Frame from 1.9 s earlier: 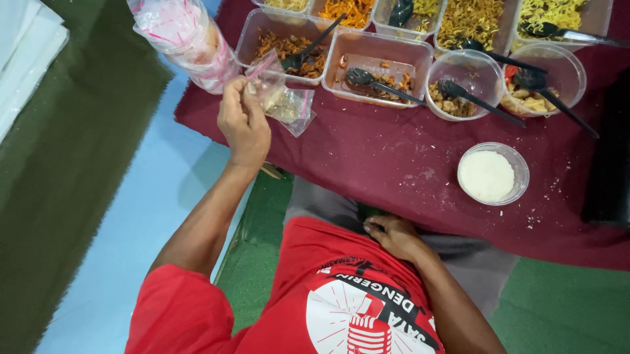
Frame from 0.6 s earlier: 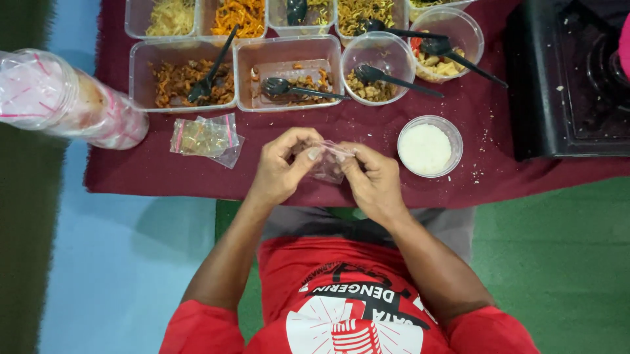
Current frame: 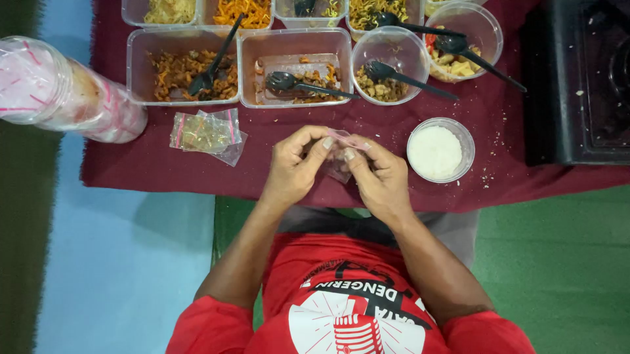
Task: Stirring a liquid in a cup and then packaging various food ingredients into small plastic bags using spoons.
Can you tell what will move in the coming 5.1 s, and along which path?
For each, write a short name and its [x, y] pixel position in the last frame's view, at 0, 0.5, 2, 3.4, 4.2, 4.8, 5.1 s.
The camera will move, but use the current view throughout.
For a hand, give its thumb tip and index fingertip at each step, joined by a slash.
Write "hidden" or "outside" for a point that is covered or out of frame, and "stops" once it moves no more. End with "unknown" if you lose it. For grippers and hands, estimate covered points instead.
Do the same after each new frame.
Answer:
small clear zip bag: [341, 154] [347, 155] [343, 132] [347, 140] [343, 146] [341, 147] [334, 144]
left hand: [332, 139]/[339, 137] [337, 148]/[340, 143] [377, 141]/[356, 119] [360, 138]/[351, 134] [356, 135]/[352, 130] [365, 142]/[352, 137] [362, 143]/[346, 140]
right hand: [348, 149]/[339, 143] [342, 156]/[346, 156] [359, 149]/[362, 131] [348, 152]/[358, 140] [341, 158]/[344, 146] [356, 164]/[356, 148] [388, 120]/[385, 112]

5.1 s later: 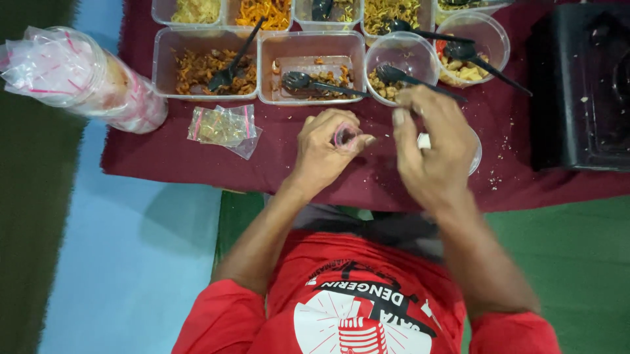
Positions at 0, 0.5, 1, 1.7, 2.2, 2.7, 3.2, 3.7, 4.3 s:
small clear zip bag: [345, 137] [325, 153] [322, 156] [321, 157] [250, 152] [211, 147] [248, 151] [254, 150] [264, 153]
black plastic spork: [236, 59] [236, 59] [236, 59] [236, 59] [236, 59] [232, 65] [232, 55] [195, 67] [201, 56]
left hand: [373, 137]/[357, 134] [357, 153]/[335, 155] [352, 162]/[332, 157] [351, 162]/[331, 156] [284, 143]/[264, 145] [241, 134]/[221, 142] [279, 143]/[260, 148] [283, 146]/[266, 152] [291, 152]/[273, 152]
right hand: [399, 111]/[397, 103] [340, 81]/[353, 77] [342, 81]/[361, 80] [333, 68]/[356, 79] [257, 21]/outside [244, 42]/[248, 28] [244, 35]/[249, 35] [183, 56]/[189, 55] [203, 42]/[205, 44]

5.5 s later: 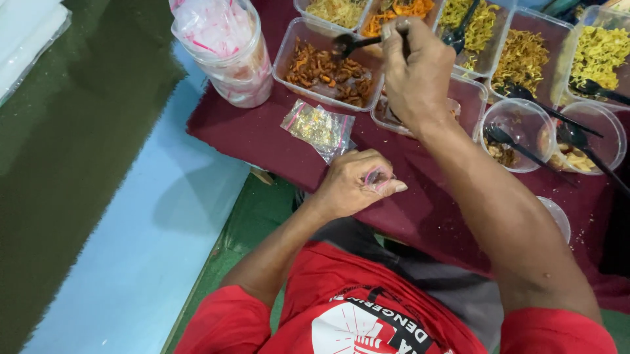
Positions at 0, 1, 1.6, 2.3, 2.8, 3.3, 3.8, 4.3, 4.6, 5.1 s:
small clear zip bag: [375, 179] [376, 180] [378, 180] [378, 180] [378, 179] [374, 177] [372, 171] stops
black plastic spork: [369, 41] [350, 58] [356, 56] [348, 66] [348, 66] [361, 55] [443, 82] [461, 150] [442, 168] [460, 136]
left hand: [404, 186]/[386, 181] [405, 187]/[385, 182] [404, 186]/[386, 181] [405, 187]/[387, 182] [405, 187]/[387, 181] [405, 184]/[383, 181] [407, 181]/[382, 177] [406, 171]/[372, 173] [406, 172]/[378, 170] [404, 172]/[382, 169]
right hand: [388, 28]/[385, 38] [368, 48]/[365, 49] [383, 38]/[384, 56] [371, 49]/[372, 60] [375, 47]/[367, 54] [399, 37]/[395, 49] [492, 65]/[480, 74] [510, 134]/[500, 143] [480, 171]/[475, 163] [505, 130]/[496, 134]

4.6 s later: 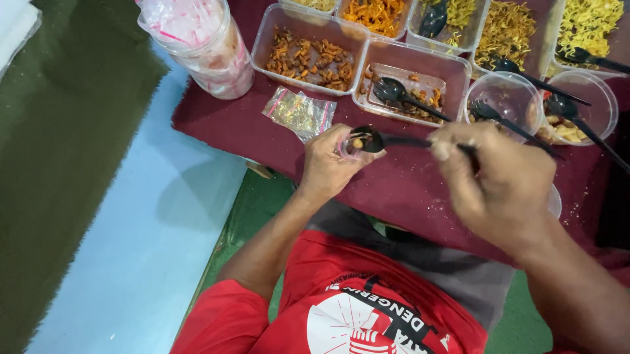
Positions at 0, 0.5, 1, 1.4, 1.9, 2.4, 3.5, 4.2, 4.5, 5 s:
black plastic spork: [408, 143] [420, 107] [323, 35] [307, 35] [308, 46] [304, 47] [306, 48] [335, 31] [391, 36] [429, 109]
right hand: [447, 144]/[442, 136] [464, 98]/[457, 103] [349, 20]/[343, 40] [331, 18]/[331, 36] [330, 31]/[329, 45] [325, 31]/[325, 42] [334, 30]/[337, 42] [375, 13]/[374, 27] [439, 24]/[437, 28] [483, 95]/[479, 108]

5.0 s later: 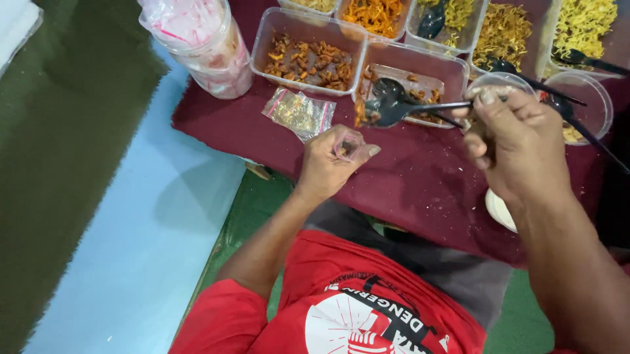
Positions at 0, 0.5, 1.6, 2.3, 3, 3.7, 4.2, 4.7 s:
black plastic spork: [426, 108] [414, 135] [392, 159] [369, 52] [339, 42] [311, 48] [306, 50] [305, 53]
right hand: [479, 93]/[475, 107] [463, 120]/[454, 128] [419, 167]/[421, 155] [396, 42]/[392, 45] [369, 30]/[359, 37] [334, 34]/[330, 46] [329, 33]/[327, 45] [328, 39]/[324, 50]

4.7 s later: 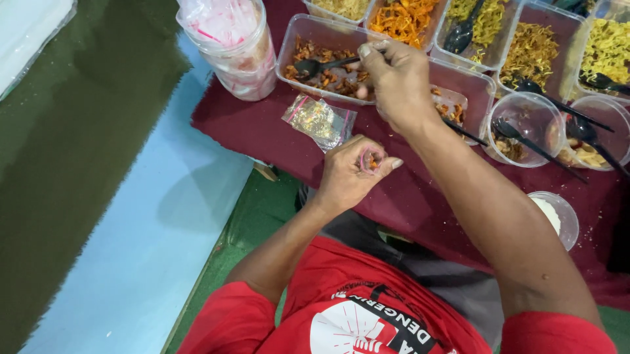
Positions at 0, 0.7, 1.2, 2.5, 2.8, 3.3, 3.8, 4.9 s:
black plastic spork: [339, 63] [353, 53] [419, 66] [448, 159] [425, 166] [430, 174] [428, 166] [365, 45]
right hand: [363, 50]/[358, 61] [387, 42]/[379, 43] [465, 59]/[459, 64] [492, 153]/[481, 155] [445, 176]/[448, 159] [454, 190]/[455, 179] [459, 177]/[456, 169] [390, 29]/[395, 50]

